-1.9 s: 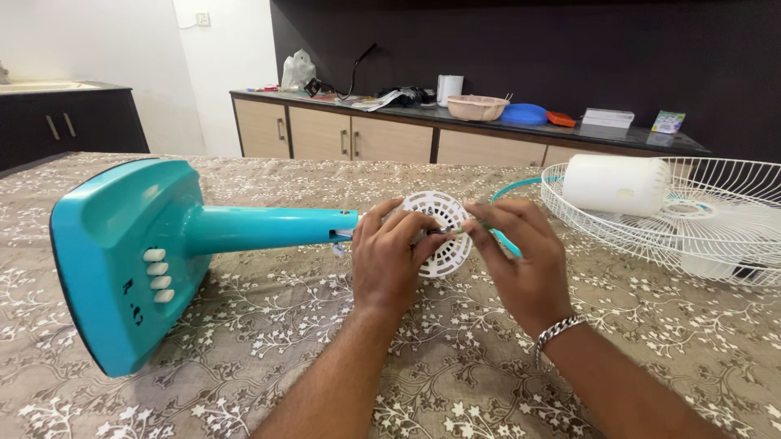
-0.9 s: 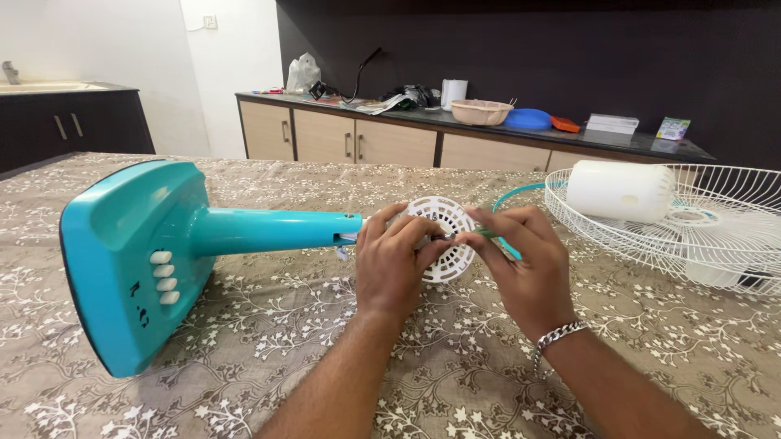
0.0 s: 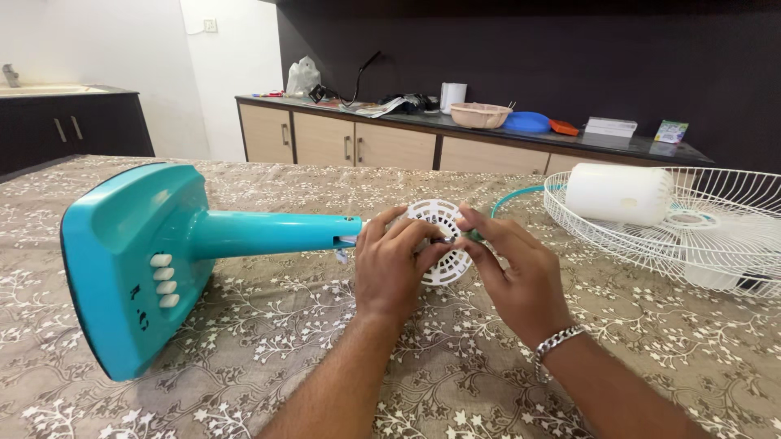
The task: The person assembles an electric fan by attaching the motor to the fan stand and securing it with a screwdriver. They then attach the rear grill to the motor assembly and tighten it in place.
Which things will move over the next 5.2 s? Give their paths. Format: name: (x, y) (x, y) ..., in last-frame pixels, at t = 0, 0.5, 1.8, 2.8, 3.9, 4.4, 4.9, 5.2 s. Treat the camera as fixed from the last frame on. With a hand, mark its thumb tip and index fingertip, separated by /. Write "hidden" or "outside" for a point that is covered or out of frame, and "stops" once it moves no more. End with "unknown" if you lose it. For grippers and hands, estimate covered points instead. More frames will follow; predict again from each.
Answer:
green-handled screwdriver: (472, 235) (484, 226) (516, 259) (552, 230) (560, 278) (508, 260) (482, 255) (476, 252)
left hand: (453, 249)/(436, 237) (452, 248)/(437, 237) (439, 303)/(394, 194) (442, 296)/(404, 195) (434, 294)/(405, 201) stops
right hand: (462, 244)/(461, 202) (477, 237)/(487, 196) (468, 259)/(499, 261) (521, 226)/(518, 249) (549, 284)/(559, 294) (479, 262)/(479, 273) (462, 262)/(452, 263) (451, 262)/(444, 266)

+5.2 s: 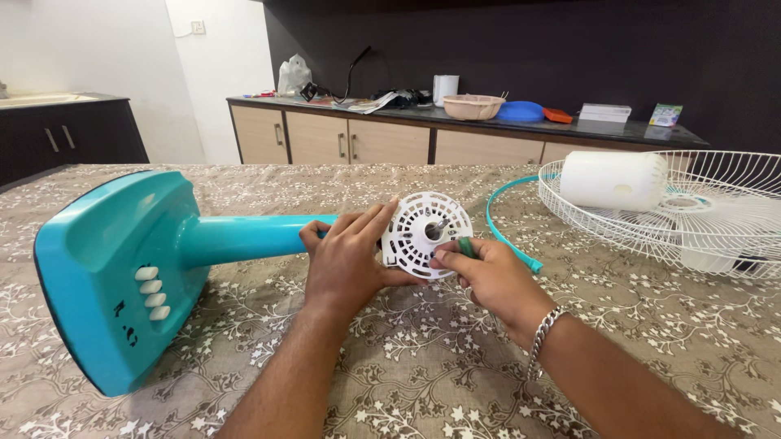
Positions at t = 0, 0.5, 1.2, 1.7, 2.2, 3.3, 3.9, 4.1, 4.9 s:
green-handled screwdriver: (465, 248) (463, 250) (499, 236) (493, 235) (480, 240) (453, 245) stops
right hand: (441, 258)/(434, 263) (441, 257)/(435, 259) (525, 208)/(490, 235) (478, 240)/(477, 234) (463, 248)/(470, 238) (448, 259)/(442, 219) (435, 252)/(429, 220) (446, 253)/(441, 210) (454, 258)/(447, 211)

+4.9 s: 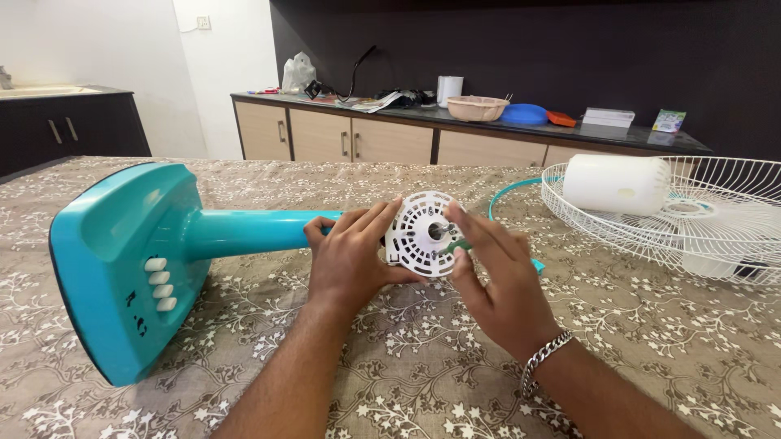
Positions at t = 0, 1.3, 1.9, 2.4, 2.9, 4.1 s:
left hand: (426, 292)/(397, 199) (424, 295)/(398, 200) (425, 297)/(397, 203) (425, 296)/(397, 203) (424, 297)/(397, 201) (447, 293)/(395, 197)
right hand: (459, 258)/(453, 211) (439, 266)/(435, 238) (450, 263)/(446, 228) (453, 261)/(450, 235) (444, 256)/(461, 236) (447, 242)/(436, 224)

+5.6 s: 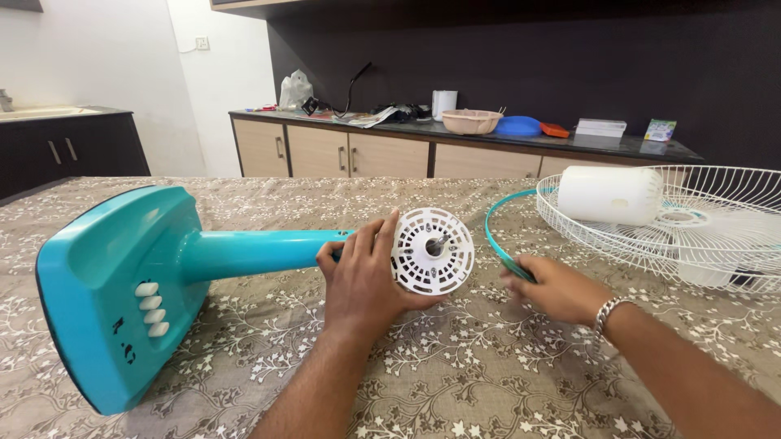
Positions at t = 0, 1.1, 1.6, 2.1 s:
green-handled screwdriver: (519, 271) (519, 295) hidden hidden
right hand: (504, 284)/(509, 289) (493, 299)/(498, 296) (490, 299)/(498, 302) (473, 308)/(500, 306)

